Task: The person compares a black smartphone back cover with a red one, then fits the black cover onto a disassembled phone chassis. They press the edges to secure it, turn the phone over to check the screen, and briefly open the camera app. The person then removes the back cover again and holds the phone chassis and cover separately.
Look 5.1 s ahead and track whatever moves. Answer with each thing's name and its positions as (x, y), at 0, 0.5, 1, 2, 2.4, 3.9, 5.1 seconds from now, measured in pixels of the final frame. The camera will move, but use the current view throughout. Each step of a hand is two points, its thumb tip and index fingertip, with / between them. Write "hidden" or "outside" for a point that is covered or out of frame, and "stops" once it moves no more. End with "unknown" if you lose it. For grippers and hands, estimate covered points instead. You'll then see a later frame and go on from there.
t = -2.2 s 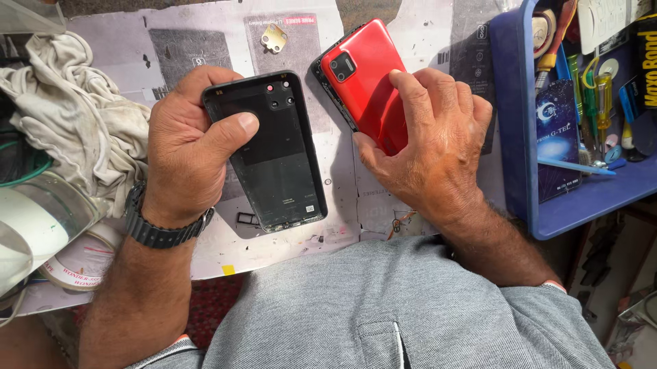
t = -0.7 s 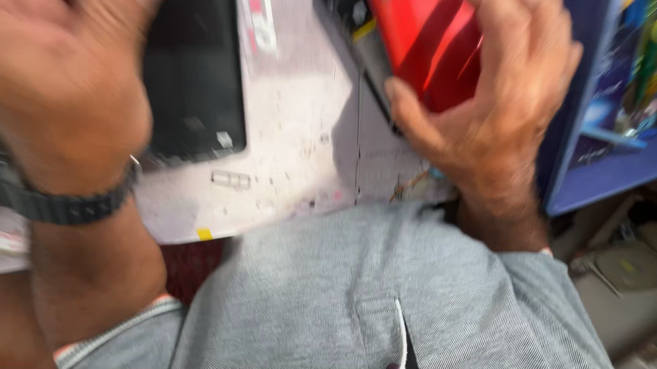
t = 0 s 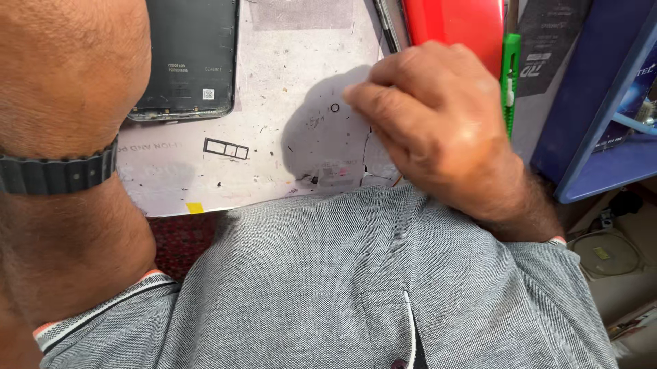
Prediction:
black phone back cover: outside outside outside (302, 123) (306, 130) (321, 126) (337, 128)
tiny black ring: (335, 108) hidden hidden (405, 45) hidden hidden hidden
right hand: (370, 109)/(360, 92) (354, 123)/(328, 95) (358, 121)/(336, 98) (443, 58)/(425, 71) (427, 51)/(410, 48) (387, 45)/(396, 17) (408, 49)/(412, 23)

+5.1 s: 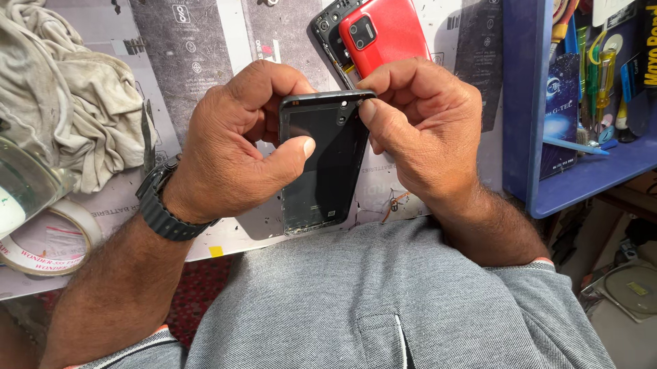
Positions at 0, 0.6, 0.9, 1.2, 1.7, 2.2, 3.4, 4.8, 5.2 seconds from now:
black phone back cover: (323, 162) (320, 166) (318, 168) (273, 124) (217, 102) (294, 108) (329, 147) (317, 153) (312, 156)
red phone back cover: (386, 41) (386, 41) (386, 41) (391, 67) (346, 125) (281, 172) stops
left hand: (306, 145)/(306, 105) (301, 139)/(304, 103) (303, 140)/(303, 98) (246, 98)/(224, 58) (158, 69)/(114, 19) (248, 82)/(221, 31) (231, 98)/(257, 87) (263, 98)/(265, 87) (257, 98)/(257, 105)
right hand: (366, 103)/(366, 87) (378, 106)/(367, 82) (375, 112)/(380, 79) (378, 127)/(417, 80) (354, 178)/(375, 126) (410, 155)/(364, 117) (414, 132)/(316, 133) (379, 165)/(303, 165) (373, 172)/(299, 162)

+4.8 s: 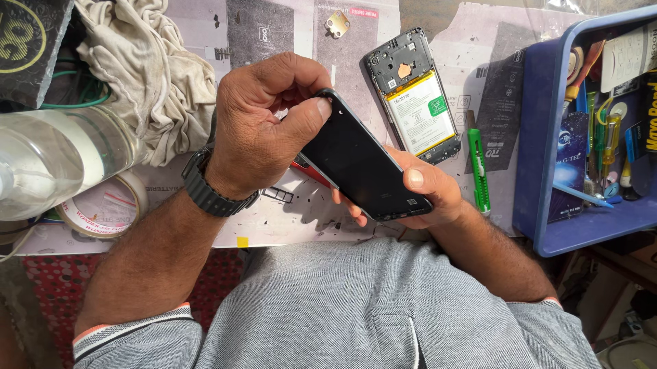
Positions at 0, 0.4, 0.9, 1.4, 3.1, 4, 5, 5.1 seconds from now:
black phone back cover: (358, 159) (354, 161) (373, 150) (443, 96) hidden (411, 90) (418, 95) (417, 96)
left hand: (324, 107)/(329, 98) (319, 106)/(318, 111) (296, 90)/(322, 63) (304, 82)/(314, 50) (312, 78)/(308, 38) (311, 76)/(307, 36) (312, 77)/(311, 44) (311, 79)/(309, 46)
right hand: (412, 175)/(339, 172) (406, 180)/(335, 169) (442, 160)/(354, 159) (430, 155)/(467, 97) unknown

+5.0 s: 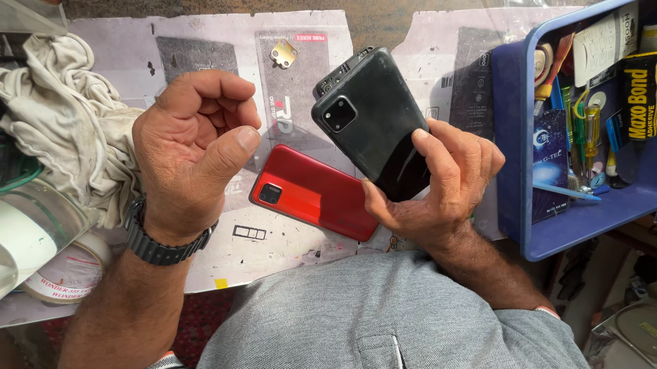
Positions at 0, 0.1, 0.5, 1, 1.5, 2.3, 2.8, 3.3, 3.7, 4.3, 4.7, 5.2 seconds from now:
black phone back cover: (376, 125) (375, 126) (376, 125) (421, 101) (396, 115) (397, 113) (406, 108) (403, 110) (403, 109) (410, 109) stops
left hand: (251, 132)/(245, 95) (250, 133)/(245, 97) (252, 133)/(247, 99) (268, 161)/(280, 113) (289, 200)/(330, 116) (287, 200)/(330, 125) (285, 175)/(310, 127) (283, 170)/(306, 127) (281, 170)/(304, 127) (279, 168)/(302, 127) stops
right hand: (366, 174)/(418, 133) (366, 175)/(419, 134) (368, 173)/(423, 132) (396, 158)/(457, 120) (378, 167)/(437, 128) (379, 166)/(439, 126) (385, 165)/(446, 126) (382, 167)/(445, 126) (384, 165)/(444, 126) (388, 167)/(448, 125) stops

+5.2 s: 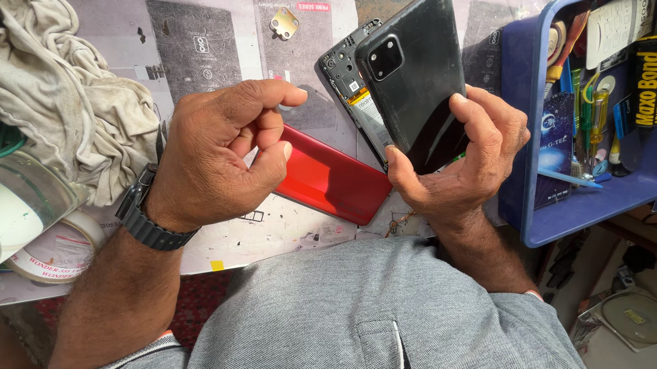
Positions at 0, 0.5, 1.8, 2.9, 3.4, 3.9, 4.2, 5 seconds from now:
black phone back cover: (415, 84) (415, 85) (406, 87) (406, 85) (404, 84) (408, 91) (321, 164) (253, 152)
phone chassis with battery and screen: (360, 103) (360, 103) (360, 103) (360, 103) (360, 103) (360, 103) (360, 103) (373, 144)
left hand: (277, 141)/(300, 95) (278, 139)/(300, 99) (279, 142)/(301, 97) (280, 140)/(302, 97) (281, 141)/(299, 97) (271, 123)/(277, 88) (190, 88)/(193, 79) (220, 96)/(202, 130)
right hand: (394, 145)/(455, 102) (395, 145)/(453, 102) (386, 144)/(450, 104) (388, 141)/(451, 104) (388, 142)/(450, 104) (385, 154)/(447, 105) (338, 220)/(364, 167) (365, 181)/(402, 142)

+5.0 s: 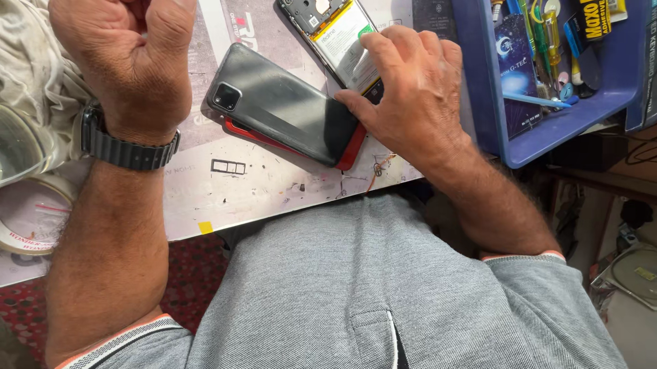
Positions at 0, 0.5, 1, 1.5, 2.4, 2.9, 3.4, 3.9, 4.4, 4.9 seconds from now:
phone chassis with battery and screen: (341, 41) (356, 31) (366, 38) (361, 49) (349, 54) (346, 45) (341, 35) (367, 45) (357, 51) (339, 53)
left hand: outside/(170, 28) (258, 29)/(242, 4) (382, 104)/(367, 14) (372, 110)/(346, 2) (378, 119)/(341, 11) (372, 108)/(329, 4) (366, 104)/(325, 1) (335, 67)/(327, 11) (347, 70)/(345, 36) (333, 63)/(342, 34)
right hand: (343, 97)/(369, 39) (366, 82)/(396, 17) (376, 114)/(396, 48) (388, 68)/(382, 57) (386, 75)/(387, 73) (401, 94)/(392, 73) (368, 132)/(381, 84) (401, 112)/(391, 86) (400, 112)/(388, 88) (390, 85)/(376, 77)

